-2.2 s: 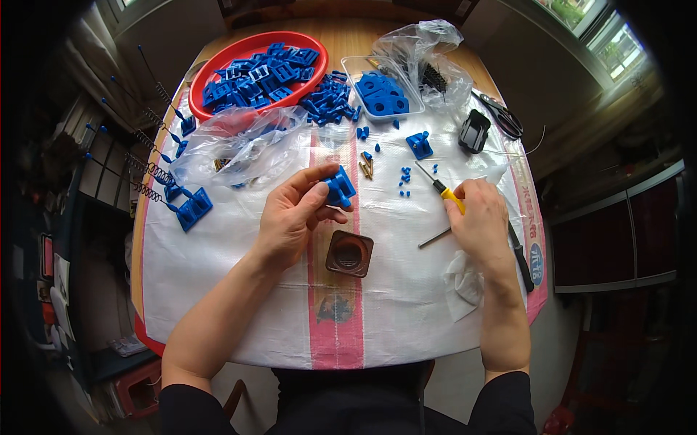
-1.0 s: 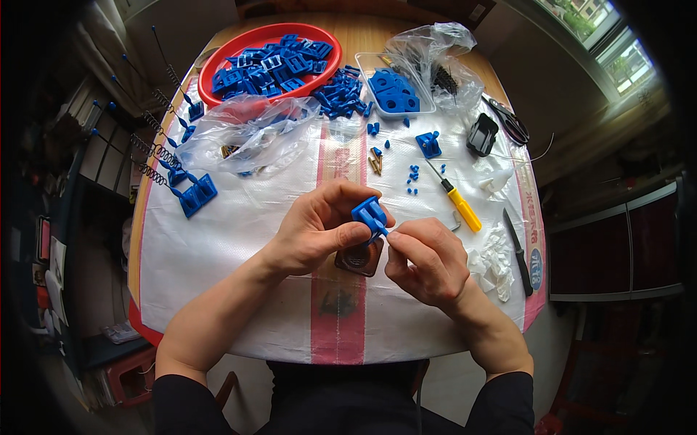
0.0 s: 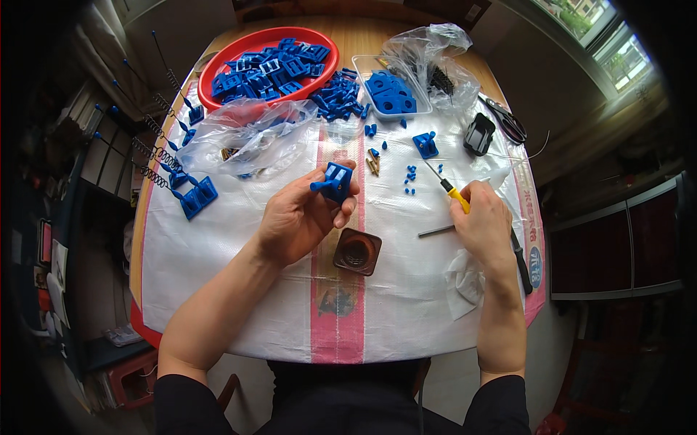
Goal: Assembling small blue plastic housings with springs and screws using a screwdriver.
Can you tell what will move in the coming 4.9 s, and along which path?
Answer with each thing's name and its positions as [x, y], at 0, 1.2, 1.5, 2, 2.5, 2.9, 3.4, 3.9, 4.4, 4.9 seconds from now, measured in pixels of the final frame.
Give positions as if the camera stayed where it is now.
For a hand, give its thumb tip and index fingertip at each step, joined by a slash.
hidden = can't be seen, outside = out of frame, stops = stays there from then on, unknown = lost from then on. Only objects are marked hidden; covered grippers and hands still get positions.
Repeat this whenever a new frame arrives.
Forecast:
blue plastic housing with swivel post: [335, 182] [338, 182] [334, 179] [337, 180] [337, 177] [336, 175] [333, 173] [334, 175] [352, 187] [351, 189]
yellow-handled screwdriver: [453, 192] [391, 214] [387, 218] [388, 222] [391, 221] [391, 221] [456, 179] [457, 200] stops
left hand: [315, 170]/[351, 162] [317, 167]/[328, 173] [316, 170]/[323, 170] [319, 174]/[323, 172] [321, 176]/[323, 173] [319, 175]/[323, 171] [322, 173]/[330, 149] [336, 180]/[336, 154] [359, 201]/[360, 166] [352, 191]/[362, 170]
right hand: [459, 200]/[468, 198] [403, 231]/[405, 212] [397, 235]/[398, 214] [393, 237]/[400, 216] [402, 224]/[391, 226] [409, 214]/[386, 231] [459, 188]/[463, 183] [465, 203]/[470, 195] [382, 215]/[378, 189] [370, 218]/[368, 204]

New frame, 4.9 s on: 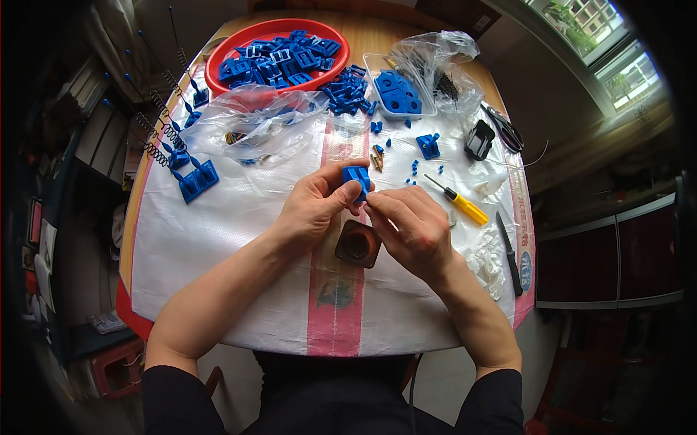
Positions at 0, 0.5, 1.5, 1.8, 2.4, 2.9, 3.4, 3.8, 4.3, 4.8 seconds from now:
blue plastic housing with swivel post: [356, 182] [359, 183] [359, 184] [337, 172] [342, 170] [350, 172] [351, 185] [346, 186] [335, 165] [336, 170]
left hand: [358, 184]/[367, 164] [345, 172]/[370, 165] [345, 171]/[372, 166] [322, 156]/[346, 147] [334, 164]/[348, 148] [344, 168]/[352, 156] [343, 176]/[353, 170] [335, 189]/[344, 168] [326, 153]/[338, 155] [328, 166]/[343, 159]
right hand: [374, 211]/[374, 197] [379, 203]/[381, 189] [371, 208]/[376, 190] [436, 161]/[439, 153] [433, 123]/[430, 119] [418, 117]/[422, 119] [415, 115]/[420, 116] [429, 115]/[430, 118] [446, 136]/[442, 141] [404, 193]/[401, 186]

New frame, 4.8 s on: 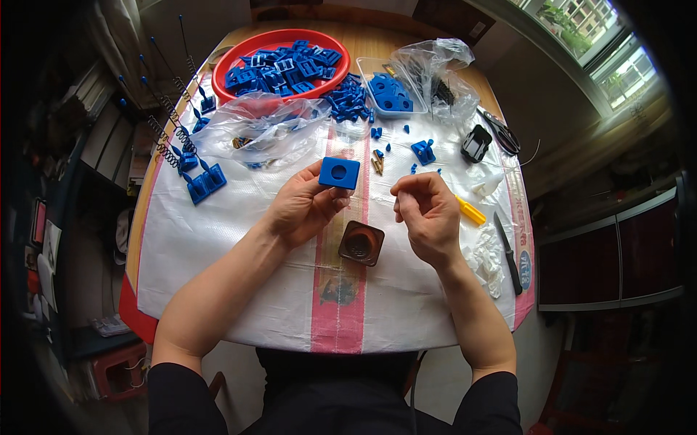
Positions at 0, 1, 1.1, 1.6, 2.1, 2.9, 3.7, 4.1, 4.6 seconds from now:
blue plastic housing with swivel post: [339, 173] [368, 203] [368, 201] [341, 187] [343, 185] [346, 186] [349, 194] [352, 198] [348, 187]
left hand: [331, 169]/[346, 163] [349, 187]/[360, 180] [348, 184]/[359, 174] [337, 180]/[352, 159] [338, 184]/[341, 175] [342, 182]/[339, 178] [346, 193]/[349, 182] [348, 198]/[353, 188] [335, 192]/[346, 167]
right hand: [403, 194]/[401, 188] [369, 223]/[375, 182] [367, 222]/[377, 179] [427, 179]/[428, 179] [438, 188]/[433, 183] [435, 184]/[433, 173] [429, 184]/[429, 170] [441, 173]/[435, 170] [423, 184]/[417, 180]

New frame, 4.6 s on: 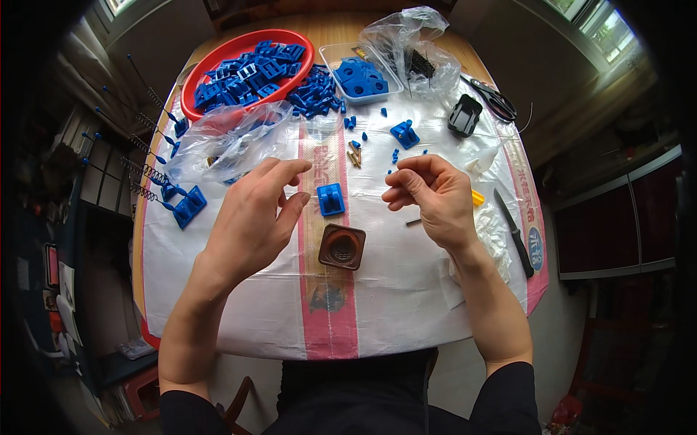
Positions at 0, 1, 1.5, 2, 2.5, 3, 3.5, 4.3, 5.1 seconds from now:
black coil spring with straight ends: hidden hidden [426, 67] [424, 117] [393, 187] [353, 219] [368, 236] [257, 167] [362, 132]
left hand: [305, 197]/[311, 169] [318, 175]/[319, 167] [329, 191]/[331, 182] [314, 173]/[311, 164] [289, 156]/[292, 146] [278, 152]/[293, 146] [384, 214]/[392, 209] [333, 167]/[348, 152] [383, 203]/[385, 184]
right hand: [402, 172]/[397, 168] [405, 84]/[413, 83] [439, 80]/[451, 85] [429, 144]/[434, 159] [408, 219]/[409, 214] [381, 249]/[383, 241] [390, 236]/[401, 206] [416, 199]/[416, 192] [406, 209]/[410, 207]

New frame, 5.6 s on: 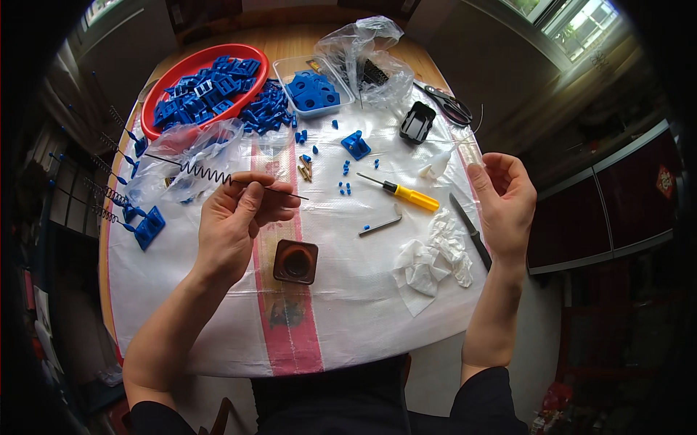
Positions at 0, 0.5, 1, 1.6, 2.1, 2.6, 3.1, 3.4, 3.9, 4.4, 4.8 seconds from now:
black coil spring with straight ends: [206, 173] [190, 168] [215, 167] [205, 185] [200, 171] [197, 182] [199, 190] [195, 186] [201, 182] [206, 177] [194, 191]
white glue bottle with thin nozzle: [438, 164] [441, 166] [452, 138] [410, 176] [418, 179] [425, 180] [422, 194] [428, 191] [434, 190] [430, 192] [427, 195]
left hand: [256, 182]/[272, 179] [232, 180]/[247, 176] [255, 183]/[267, 184] [251, 196]/[263, 192] [259, 191]/[273, 184] [256, 195]/[272, 189] [253, 201]/[268, 196] [249, 200]/[263, 195] [252, 206]/[268, 198] [257, 209]/[267, 200] [250, 205]/[262, 199]
right hand: [464, 168]/[477, 157] [436, 168]/[443, 163] [446, 141]/[447, 134] [409, 187]/[412, 171] [417, 190]/[424, 170] [424, 192]/[432, 170] [422, 207]/[433, 185] [427, 204]/[439, 184] [433, 206]/[444, 184] [435, 206]/[445, 184] [428, 209]/[439, 190]

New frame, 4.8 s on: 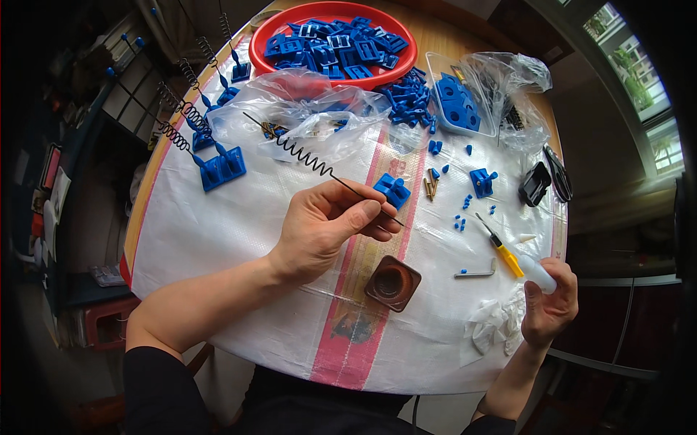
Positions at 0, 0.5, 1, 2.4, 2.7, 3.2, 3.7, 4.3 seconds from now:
black coil spring with straight ends: [305, 157] [312, 150] [315, 149] stops
white glue bottle with thin nozzle: [537, 273] [521, 279] stops
right hand: [527, 282]/[542, 269] [510, 288]/[530, 273] stops

